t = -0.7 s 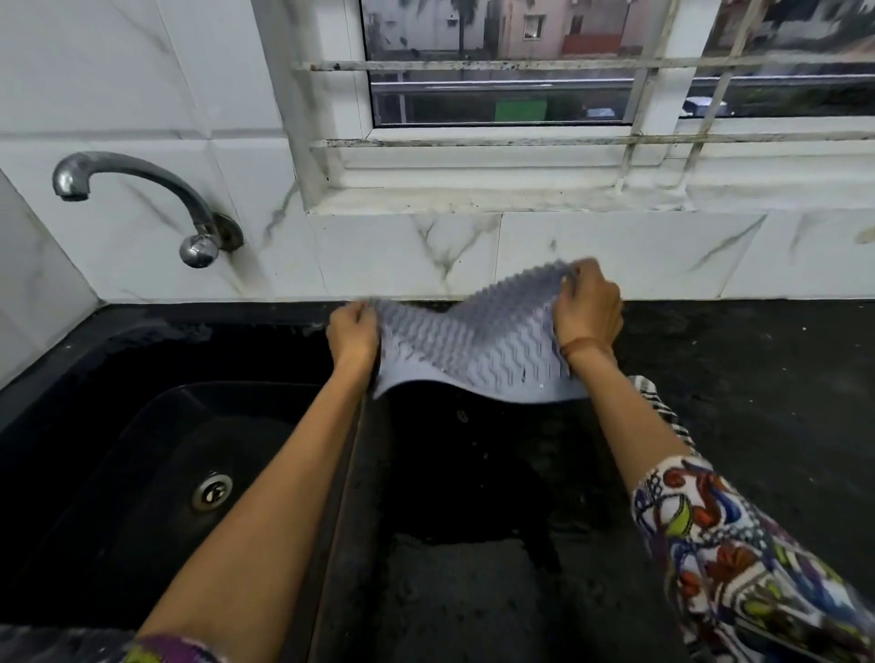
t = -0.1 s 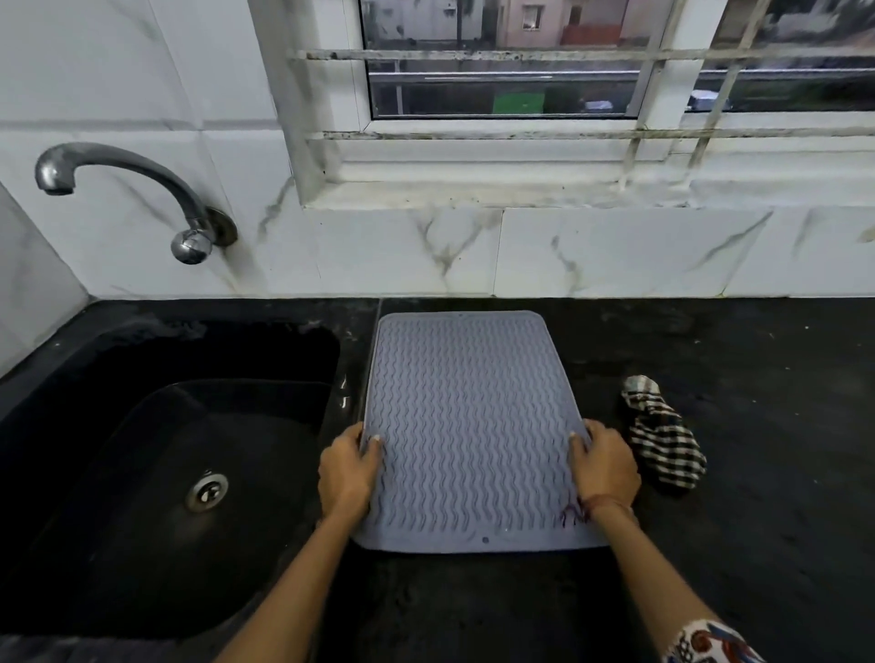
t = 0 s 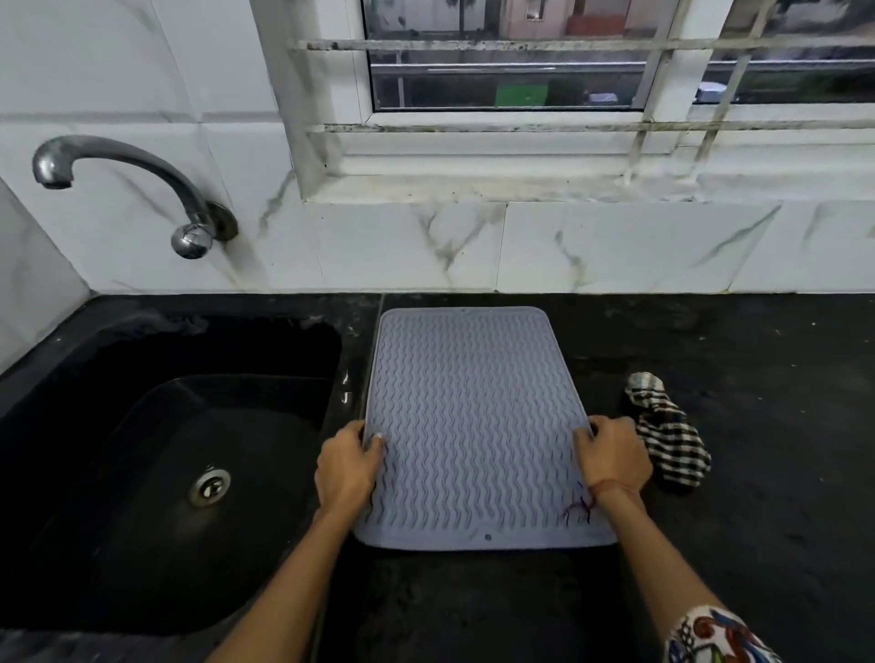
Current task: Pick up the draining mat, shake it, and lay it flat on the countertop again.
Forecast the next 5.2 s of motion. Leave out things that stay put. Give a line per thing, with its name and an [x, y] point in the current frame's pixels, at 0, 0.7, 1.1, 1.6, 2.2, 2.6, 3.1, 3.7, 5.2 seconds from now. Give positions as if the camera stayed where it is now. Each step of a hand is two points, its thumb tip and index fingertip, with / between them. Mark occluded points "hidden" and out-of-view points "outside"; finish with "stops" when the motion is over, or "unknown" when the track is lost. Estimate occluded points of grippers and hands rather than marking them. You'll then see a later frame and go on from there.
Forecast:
gray silicone draining mat: [474, 418] [477, 424] [477, 397] [475, 379] [480, 422] [481, 424] [492, 313] [472, 412] [473, 415]
left hand: [377, 429]/[371, 426] [450, 348]/[440, 326] [452, 323]/[443, 308] [437, 405]/[430, 393] [408, 466]/[398, 443] [397, 458]/[368, 443] [394, 270]/[393, 254] [375, 433]/[361, 422] [377, 420]/[367, 407]
right hand: [585, 422]/[594, 422] [494, 341]/[502, 316] [483, 325]/[492, 306] [490, 415]/[504, 406] [525, 469]/[541, 452] [571, 447]/[597, 439] [597, 239]/[597, 229] [578, 430]/[592, 432] [573, 417]/[578, 422]

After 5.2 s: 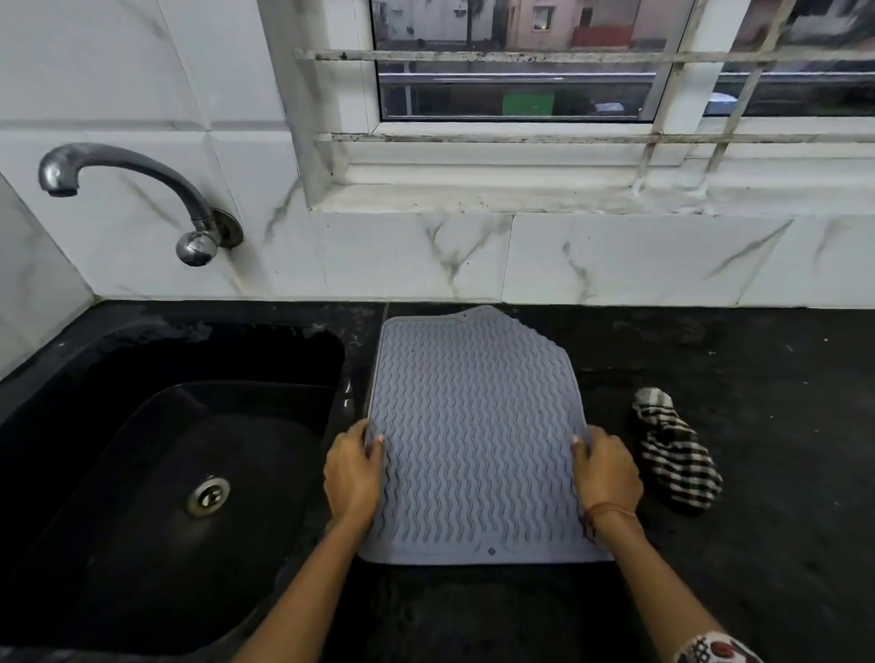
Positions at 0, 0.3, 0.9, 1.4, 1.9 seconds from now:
gray silicone draining mat: [477, 429] [473, 434] [469, 458] stops
left hand: [379, 433]/[369, 420] [374, 444]/[364, 421] [360, 468]/[349, 447] [356, 485]/[344, 459] [357, 474]/[347, 448]
right hand: [580, 433]/[584, 438] [576, 436]/[579, 444] [586, 460]/[585, 488] [551, 442]/[526, 394] [563, 447]/[565, 416]

